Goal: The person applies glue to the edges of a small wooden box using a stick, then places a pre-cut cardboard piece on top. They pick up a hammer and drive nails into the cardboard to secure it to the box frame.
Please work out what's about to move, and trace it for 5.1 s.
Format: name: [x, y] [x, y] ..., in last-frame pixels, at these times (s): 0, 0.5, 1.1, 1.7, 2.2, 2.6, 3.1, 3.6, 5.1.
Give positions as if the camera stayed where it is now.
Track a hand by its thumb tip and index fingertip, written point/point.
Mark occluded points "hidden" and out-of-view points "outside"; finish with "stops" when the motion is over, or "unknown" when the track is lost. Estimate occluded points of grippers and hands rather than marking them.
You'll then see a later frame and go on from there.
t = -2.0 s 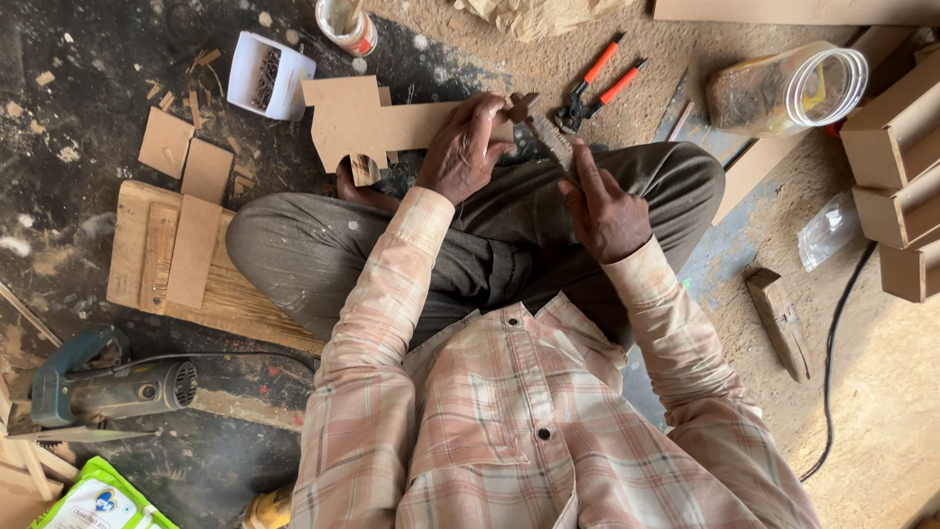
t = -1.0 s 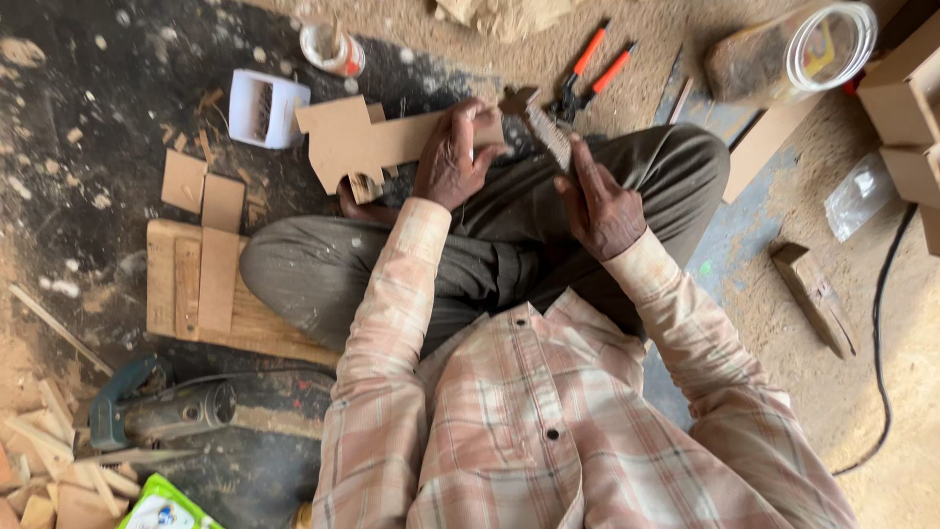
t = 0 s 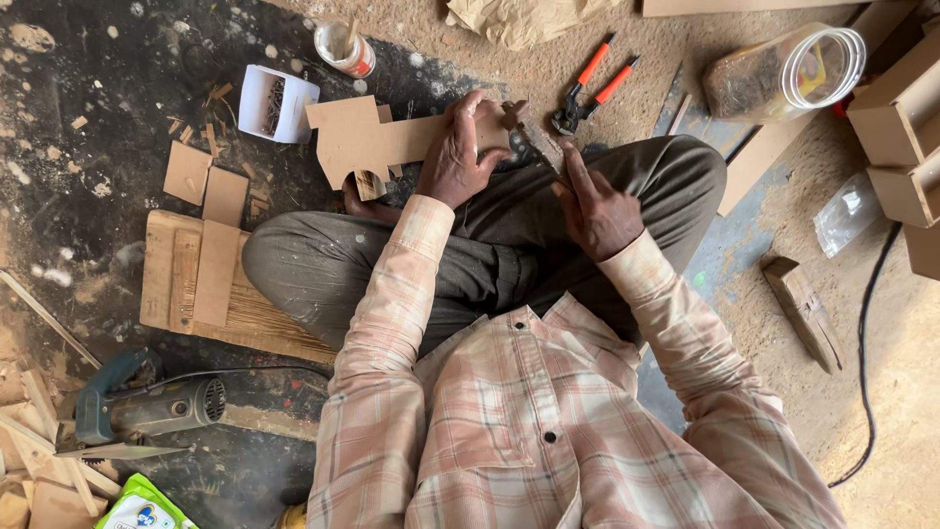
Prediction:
hammer with wooden handle: [540, 143] [562, 135] [577, 130] [612, 122] [596, 137] [594, 133] [599, 116] [595, 107] [591, 108]
small metal nail: hidden hidden hidden hidden hidden hidden [447, 73] [465, 140] [476, 130]
left hand: [512, 154]/[477, 91] [511, 151]/[476, 88] [512, 153]/[482, 88] outside outside outside [434, 79]/[451, 71] [470, 135]/[476, 129] [483, 126]/[476, 108]
right hand: [560, 190]/[577, 139] [562, 186]/[583, 138] [581, 179]/[606, 136] [605, 173]/[623, 134] [593, 180]/[611, 143] [591, 179]/[610, 142] [594, 169]/[614, 133] [590, 161]/[616, 123] [588, 163]/[614, 122]

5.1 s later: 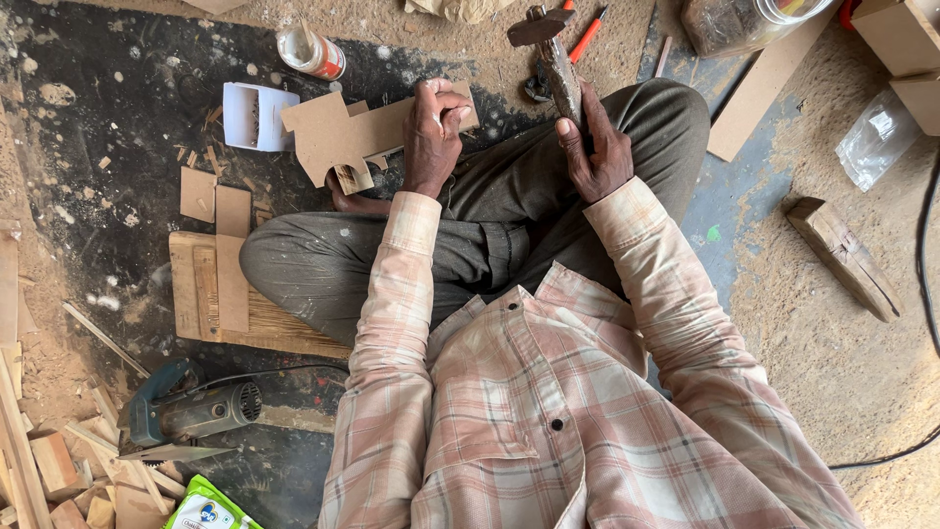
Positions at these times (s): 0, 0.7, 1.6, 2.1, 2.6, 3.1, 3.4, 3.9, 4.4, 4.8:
hammer with wooden handle: [557, 68] [535, 101] [519, 121] [529, 115] [531, 115] [525, 117] [529, 114] [537, 113] [522, 119] [515, 121]
small metal nail: [452, 112] [468, 113] [473, 104] [477, 103] [484, 101] [486, 105] [487, 106] hidden hidden hidden
left hand: [460, 107]/[448, 90] [466, 112]/[457, 94] [471, 111]/[461, 94] [479, 123]/[458, 83] [479, 122]/[476, 86] [476, 112]/[480, 94] [477, 114]/[477, 91] [471, 123]/[472, 105] stops
right hand: [562, 124]/[584, 78] [550, 146]/[565, 95] [544, 170]/[548, 121] [552, 164]/[559, 114] [552, 163]/[558, 114] [551, 167]/[555, 117] [553, 166]/[556, 118] [558, 165]/[567, 118] [545, 164]/[553, 114] [544, 162]/[549, 115]

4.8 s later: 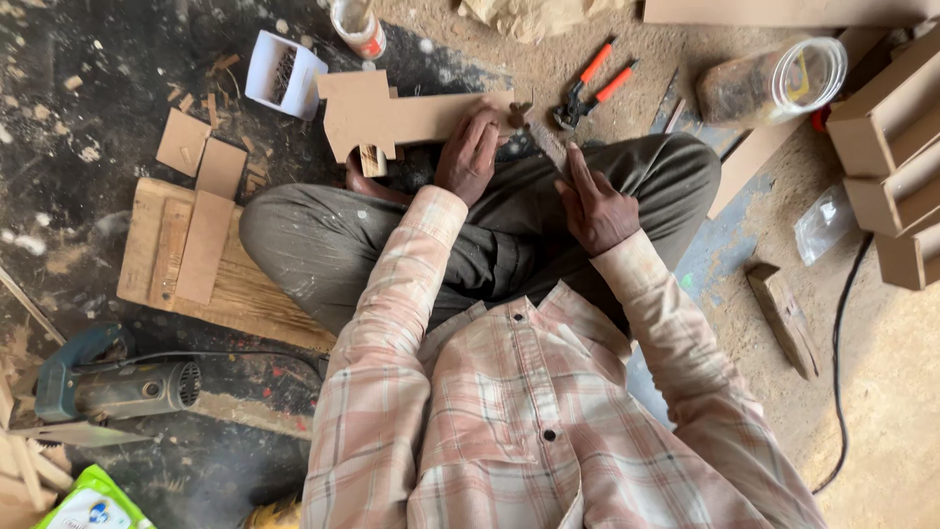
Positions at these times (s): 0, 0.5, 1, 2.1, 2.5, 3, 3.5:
hammer with wooden handle: [545, 141] [544, 139] [582, 106] [560, 116] [565, 113] [561, 127] [566, 104]
left hand: [492, 132]/[496, 123] [496, 131]/[500, 121] [505, 181]/[501, 166] [483, 200]/[469, 175] [467, 201]/[453, 184] [478, 217]/[462, 207] [482, 217]/[467, 214]
right hand: [563, 185]/[580, 142] [563, 189]/[578, 146] [583, 151]/[613, 102] [553, 137]/[558, 98] [556, 127]/[572, 79] [563, 141]/[551, 99] [564, 143]/[569, 101]

